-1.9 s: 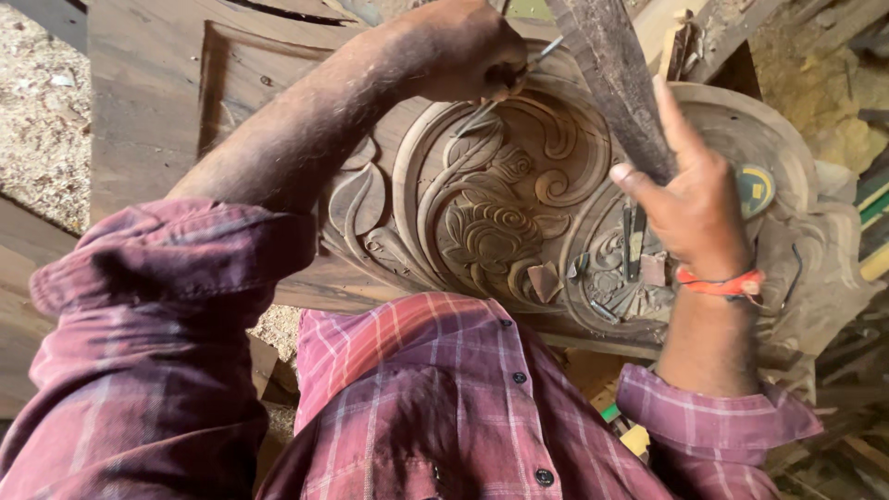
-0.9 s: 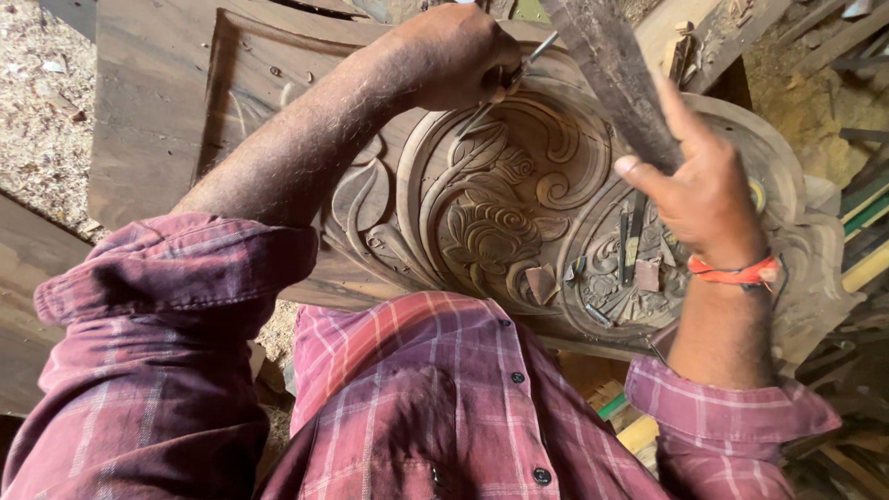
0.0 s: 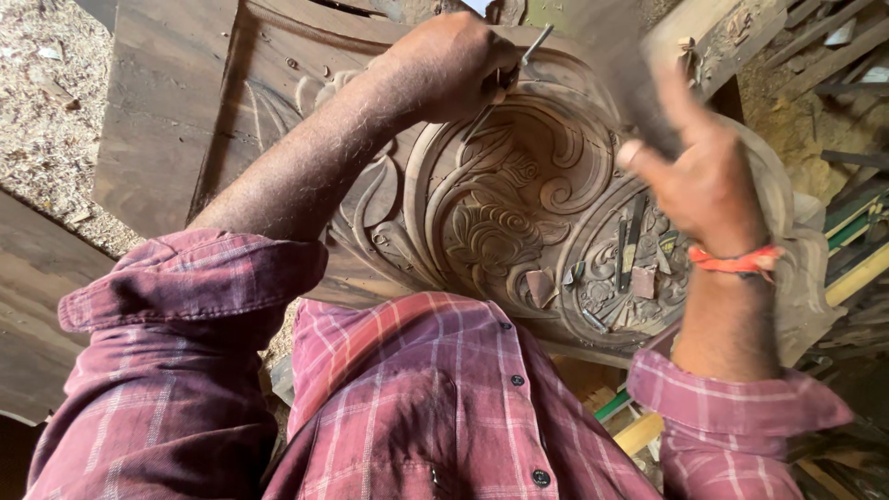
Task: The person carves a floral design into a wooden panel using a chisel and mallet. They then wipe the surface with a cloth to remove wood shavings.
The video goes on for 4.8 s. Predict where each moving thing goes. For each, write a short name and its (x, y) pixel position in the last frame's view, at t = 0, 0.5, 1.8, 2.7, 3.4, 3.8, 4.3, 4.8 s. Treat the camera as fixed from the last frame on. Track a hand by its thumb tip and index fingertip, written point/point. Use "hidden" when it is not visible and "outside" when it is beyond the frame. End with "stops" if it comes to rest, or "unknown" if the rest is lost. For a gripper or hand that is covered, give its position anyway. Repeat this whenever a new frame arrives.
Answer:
thin metal chisel: (506, 83) (499, 80) (474, 85) (453, 100) (441, 95) (437, 99) (436, 129) (447, 249)
dark wooden bar mallet: (628, 67) (640, 54) (604, 46) (551, 45) (563, 27) (509, 29) (501, 69) (649, 252)
left hand: (498, 85)/(496, 73) (490, 81)/(488, 77) (468, 88)/(464, 79) (447, 93)/(441, 94) (443, 106)/(435, 104) (441, 114)/(436, 104) (439, 130)/(430, 118) (449, 257)/(452, 245)
right hand: (634, 145)/(684, 42) (621, 132)/(660, 19) (619, 113)/(631, 2) (602, 121)/(588, 5) (586, 91)/outside (556, 75)/outside (602, 67)/(514, 19) (615, 319)/(637, 276)

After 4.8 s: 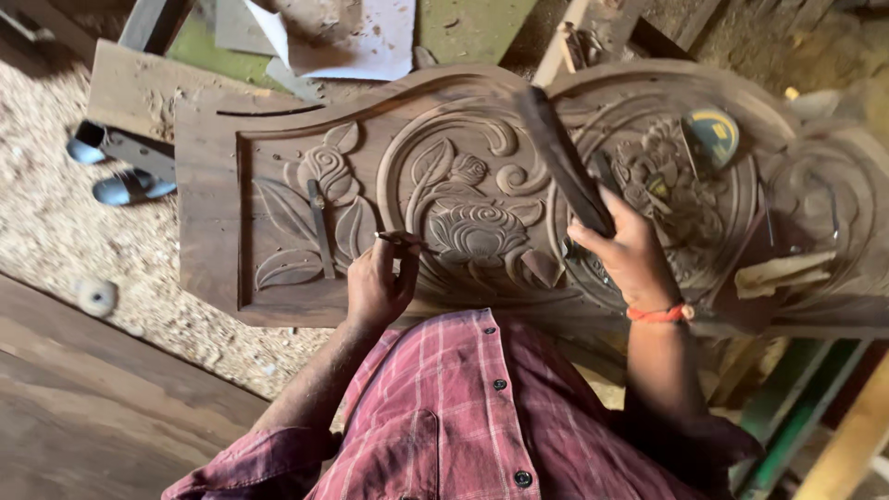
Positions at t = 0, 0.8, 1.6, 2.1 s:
thin metal chisel: (410, 243) (479, 278) (447, 80) (443, 69)
dark wooden bar mallet: (567, 164) (634, 234) (595, 195) (561, 90)
left hand: (416, 250)/(410, 238) (485, 283)/(483, 274) (457, 86)/(447, 75) (452, 80)/(443, 65)
right hand: (572, 230)/(576, 188) (635, 277)/(632, 249) (599, 238)/(601, 217) (576, 143)/(585, 106)

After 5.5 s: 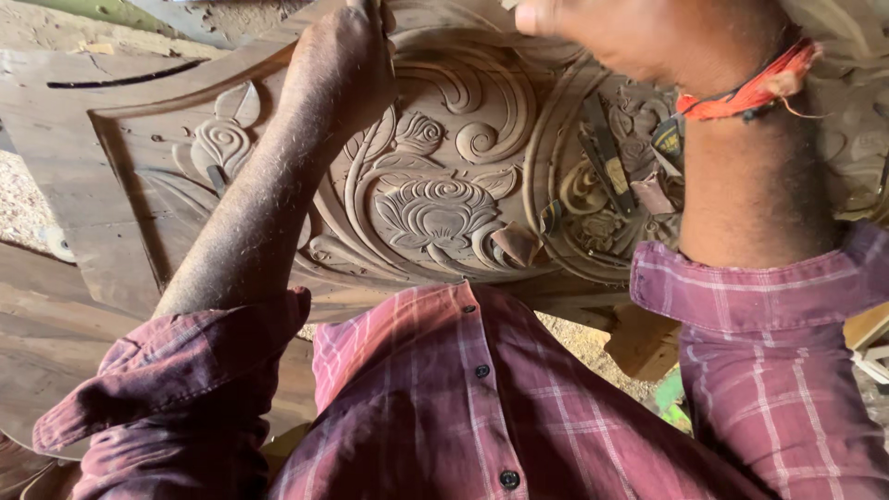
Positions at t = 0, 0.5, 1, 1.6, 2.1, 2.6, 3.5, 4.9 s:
thin metal chisel: (388, 39) (394, 37) (399, 41) (405, 44) (422, 261) (489, 245) (519, 267) (475, 246)
dark wooden bar mallet: hidden hidden hidden (514, 23) (699, 171) (704, 203) (687, 190) (687, 190)
small pale green cloth: hidden hidden hidden hidden hidden hidden (620, 308) (305, 249)
left hand: (392, 50)/(373, 11) (396, 66)/(375, 10) (389, 42)/(392, 10) (398, 53)/(388, 34) (440, 286)/(428, 270) (500, 287)/(499, 270) (506, 339)/(503, 329) (108, 339)/(90, 306)

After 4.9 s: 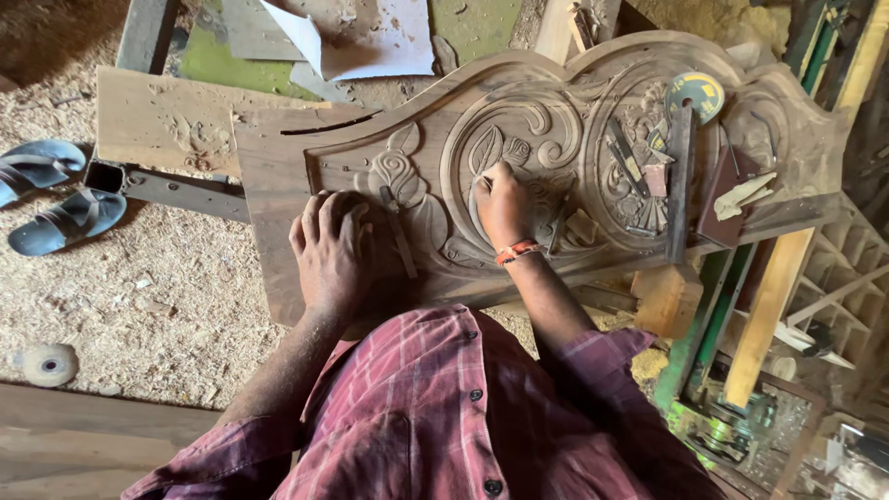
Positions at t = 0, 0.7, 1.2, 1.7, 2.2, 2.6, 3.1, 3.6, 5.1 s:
small pale green cloth: (485, 183) (476, 172) (478, 196) (522, 214) (520, 193) (509, 200) (515, 189) (545, 234) (520, 191)
left hand: (367, 227)/(356, 203) (368, 227)/(358, 204) (374, 226)/(361, 205) (392, 217)/(383, 192) (395, 212)/(392, 182) (398, 214)/(395, 184) stops
right hand: (479, 179)/(486, 179) (474, 175)/(478, 174) (474, 192)/(478, 187) (521, 211)/(525, 200) (517, 188)/(515, 197) (511, 200)/(510, 203) (519, 186)/(521, 185) (561, 239)/(558, 244) (524, 184)/(525, 187)

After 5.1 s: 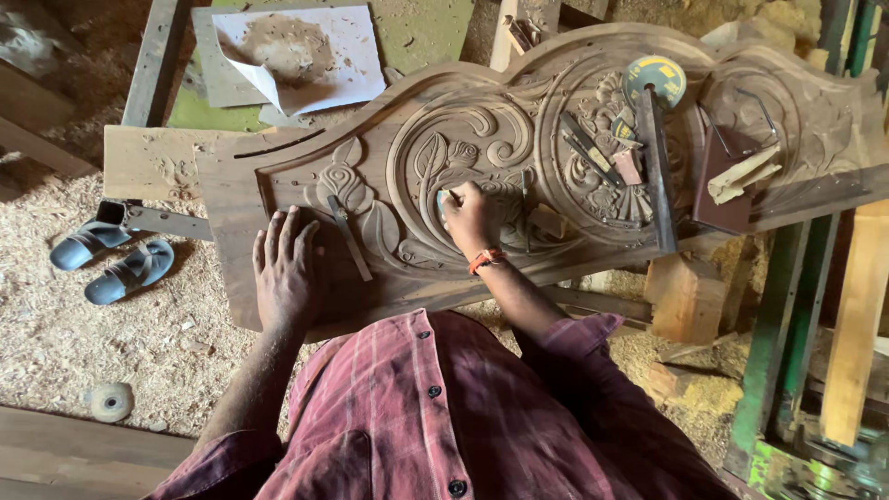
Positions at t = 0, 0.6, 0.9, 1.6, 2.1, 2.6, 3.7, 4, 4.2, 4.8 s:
small pale green cloth: (444, 201) (457, 195) (438, 141) (412, 139) (417, 140) (422, 166) (452, 127) (456, 138) (457, 137) (459, 156)
left hand: (319, 248)/(312, 221) (318, 256)/(310, 228) (316, 260)/(306, 232) (320, 265)/(311, 237) (324, 268)/(315, 235) (326, 261)/(320, 236) (321, 248)/(318, 224) (319, 249)/(316, 223) (321, 249)/(318, 222) (317, 240)/(315, 216)
right hand: (445, 194)/(449, 197) (459, 200)/(462, 198) (435, 138)/(439, 142) (415, 134)/(419, 139) (415, 139)/(420, 142) (426, 161)/(428, 163) (459, 121)/(456, 122) (463, 133)/(463, 130) (461, 132)/(461, 129) (456, 156)/(459, 163)

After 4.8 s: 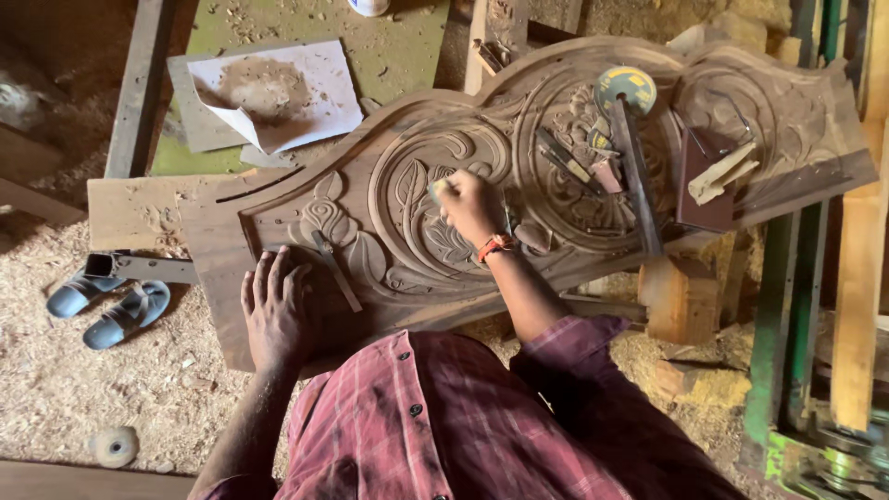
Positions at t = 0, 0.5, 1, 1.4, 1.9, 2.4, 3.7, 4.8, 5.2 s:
small pale green cloth: (439, 190) (412, 207) (411, 235) (417, 230) (415, 239) (426, 248) (391, 202) (375, 195) (405, 186)
left hand: (308, 286)/(304, 263) (308, 284)/(302, 260) (307, 284)/(300, 259) (305, 279)/(298, 257) (299, 274)/(291, 252) (299, 273)/(292, 251) (288, 269)/(281, 245) (288, 277)/(284, 252) (287, 281)/(282, 256)
right hand: (436, 191)/(440, 197) (416, 204)/(420, 206) (421, 242)/(420, 246) (423, 222)/(424, 222) (431, 243)/(428, 248) (433, 247)/(434, 243) (383, 213)/(390, 202) (376, 197)/(382, 194) (411, 188)/(416, 188)

